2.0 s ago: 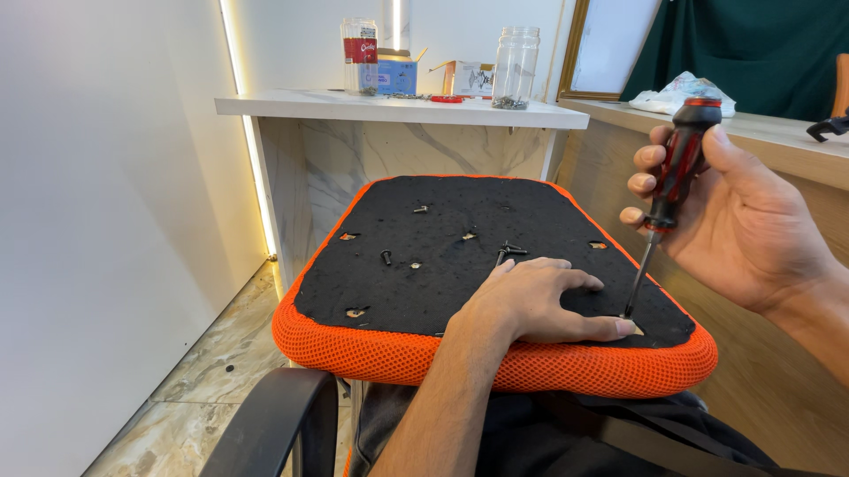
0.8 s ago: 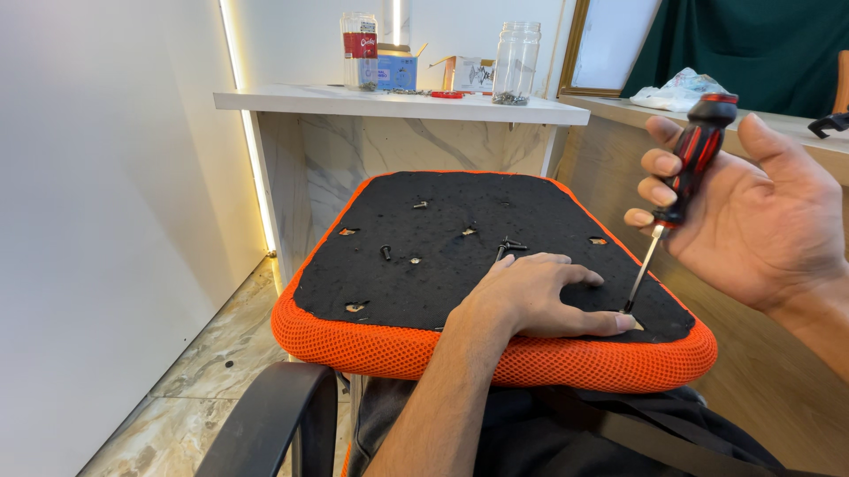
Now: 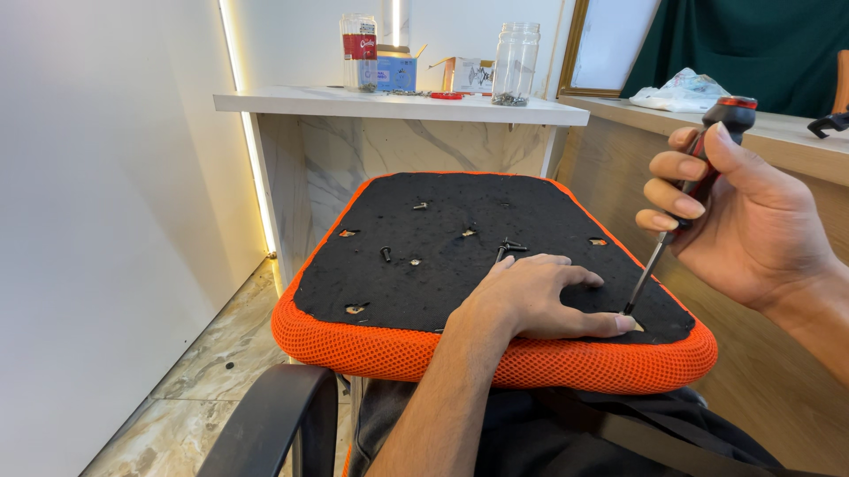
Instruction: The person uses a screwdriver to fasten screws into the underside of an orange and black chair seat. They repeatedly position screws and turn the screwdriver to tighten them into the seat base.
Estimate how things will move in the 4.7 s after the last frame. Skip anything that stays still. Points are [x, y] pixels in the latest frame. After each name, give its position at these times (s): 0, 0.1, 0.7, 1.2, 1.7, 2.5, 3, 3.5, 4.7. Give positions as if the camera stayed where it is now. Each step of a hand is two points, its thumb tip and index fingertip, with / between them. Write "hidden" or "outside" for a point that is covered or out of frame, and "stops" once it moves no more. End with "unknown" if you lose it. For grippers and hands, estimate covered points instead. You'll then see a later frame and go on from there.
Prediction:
red and black screwdriver: [682, 201] [675, 199] [670, 200] [663, 201] [666, 201] [675, 201] stops
right hand: [723, 124]/[677, 142] [747, 118]/[661, 139] [731, 129]/[669, 139] [715, 148]/[666, 142] [708, 140]/[668, 141] [730, 131]/[668, 136] [727, 144]/[663, 145] [731, 138]/[673, 146] [740, 124]/[664, 136]

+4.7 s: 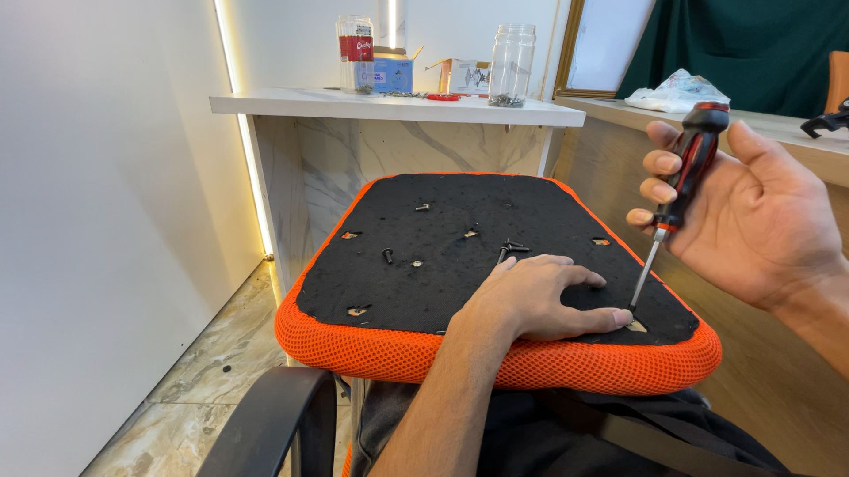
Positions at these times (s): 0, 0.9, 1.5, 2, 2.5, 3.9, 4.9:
red and black screwdriver: [673, 201] [670, 201] [687, 198] [711, 201] [736, 209] [727, 216] [766, 238]
orange and black chair seat: [480, 270] [481, 269] [493, 267] [516, 259] [518, 257] [555, 263] [568, 274]
small black screw: [631, 313] [631, 310] [639, 306] [662, 304] [666, 304] [689, 318] [702, 337]
left hand: [626, 330]/[593, 289] [625, 326]/[592, 287] [631, 320]/[602, 284] [657, 319]/[628, 284] [660, 317]/[632, 284] [683, 339]/[668, 297] [693, 353]/[679, 314]
right hand: [736, 124]/[661, 136] [724, 131]/[649, 136] [731, 136]/[694, 139] [753, 116]/[718, 137] [812, 129]/[731, 146] [775, 152]/[710, 165] [832, 176]/[781, 182]

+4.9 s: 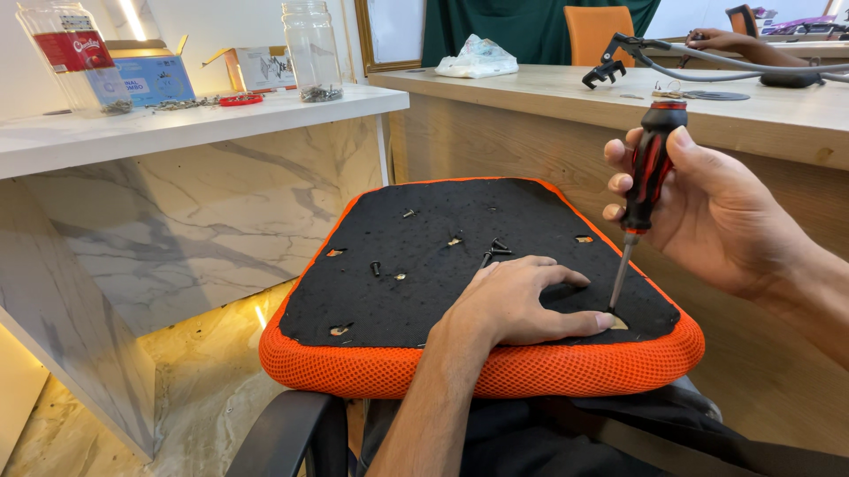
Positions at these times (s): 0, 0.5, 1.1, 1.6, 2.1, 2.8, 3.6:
red and black screwdriver: [641, 203] [653, 214] [667, 222] [677, 226] [674, 223] [677, 223] [686, 227]
orange and black chair seat: [468, 276] [477, 278] [486, 280] stops
small black screw: [610, 313] [617, 321] [624, 328] [628, 333] stops
left hand: [608, 332]/[576, 287] [603, 338]/[585, 297] [613, 345]/[595, 303] stops
right hand: [685, 135]/[641, 146] [698, 157]/[655, 162] [704, 140]/[660, 151] [734, 140]/[652, 159] [747, 139]/[648, 157] [733, 158]/[675, 165] [757, 146]/[671, 154]

